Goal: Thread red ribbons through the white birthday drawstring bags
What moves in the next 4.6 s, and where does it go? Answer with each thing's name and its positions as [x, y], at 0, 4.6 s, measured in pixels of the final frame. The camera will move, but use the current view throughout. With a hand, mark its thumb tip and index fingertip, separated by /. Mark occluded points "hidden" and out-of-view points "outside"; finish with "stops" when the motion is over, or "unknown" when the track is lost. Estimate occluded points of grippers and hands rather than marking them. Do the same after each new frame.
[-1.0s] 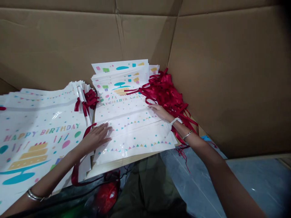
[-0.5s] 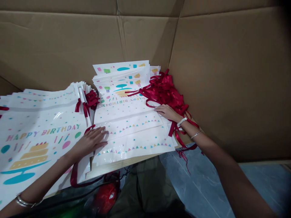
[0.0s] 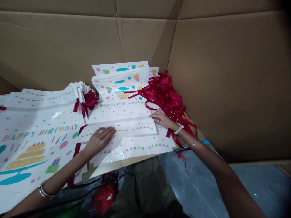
white birthday drawstring bag: [119, 116] [84, 154]
red ribbon: [73, 170] [125, 86]
left hand: [112, 135]/[117, 131] [45, 133]/[34, 137]
right hand: [153, 119]/[148, 118] [184, 65]/[182, 66]

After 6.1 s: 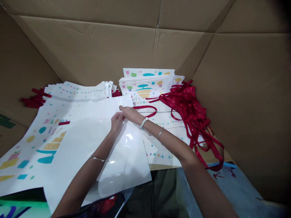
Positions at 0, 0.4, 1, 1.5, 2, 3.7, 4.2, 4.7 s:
white birthday drawstring bag: [98, 151] [98, 151] [98, 151] [98, 151] [85, 146] [89, 134] [89, 135] [87, 136]
red ribbon: [148, 109] [151, 108] [147, 107] [148, 107] [137, 95] hidden [152, 130] [145, 131]
thin metal threading rod: hidden [166, 111] [161, 111] [161, 112] [144, 87] hidden [172, 124] hidden
left hand: [124, 112]/[122, 115] [122, 111]/[121, 112] [122, 111]/[121, 112] [122, 111]/[122, 111] [131, 124]/[133, 115] [136, 124]/[136, 118] [136, 118]/[135, 116] [136, 118]/[136, 117]
right hand: [123, 114]/[121, 113] [134, 110]/[134, 113] [128, 111]/[130, 112] [127, 111]/[127, 113] [113, 71]/[113, 73] unknown

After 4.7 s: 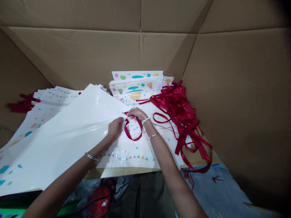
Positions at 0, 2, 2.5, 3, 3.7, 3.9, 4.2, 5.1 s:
white birthday drawstring bag: [68, 139] [72, 146] [73, 145] [72, 145] [69, 146] [68, 146] [68, 149] [67, 150]
left hand: [123, 120]/[124, 119] [126, 116]/[126, 115] [132, 117]/[128, 114] [125, 117]/[123, 117] [125, 118]/[122, 119] stops

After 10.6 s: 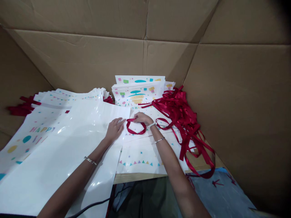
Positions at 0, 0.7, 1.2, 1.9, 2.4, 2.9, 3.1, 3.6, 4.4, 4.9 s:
white birthday drawstring bag: [68, 160] [68, 160] [69, 159] [67, 162] [66, 166] [65, 168] [66, 167] [66, 167] [65, 167] [63, 167]
red ribbon: [136, 127] [140, 118] [144, 119] [138, 119] [135, 117] [133, 115] [134, 119] [131, 120] [132, 121] [128, 120]
right hand: [134, 122]/[135, 122] [148, 111]/[150, 113] [157, 109]/[156, 110] [145, 123]/[146, 120] [141, 123]/[142, 119] [128, 123]/[130, 120] [140, 122]/[139, 124] [133, 121]/[133, 122] [135, 129]/[136, 126] [125, 127]/[125, 125]

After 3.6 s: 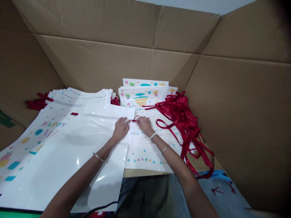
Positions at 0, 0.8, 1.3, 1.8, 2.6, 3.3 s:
white birthday drawstring bag: [75, 159] [73, 159] [72, 159] [78, 159] [91, 157] [124, 154]
red ribbon: [135, 119] [136, 121] [132, 119] [136, 122] [144, 129] hidden
left hand: [127, 125]/[130, 120] [127, 125]/[130, 121] [127, 126]/[129, 120] [134, 126]/[132, 123] [140, 130]/[140, 129] unknown
right hand: [137, 121]/[137, 122] [139, 128]/[140, 126] [129, 125]/[129, 124] [137, 123]/[137, 122] [142, 121]/[147, 124] [155, 113]/[153, 114]

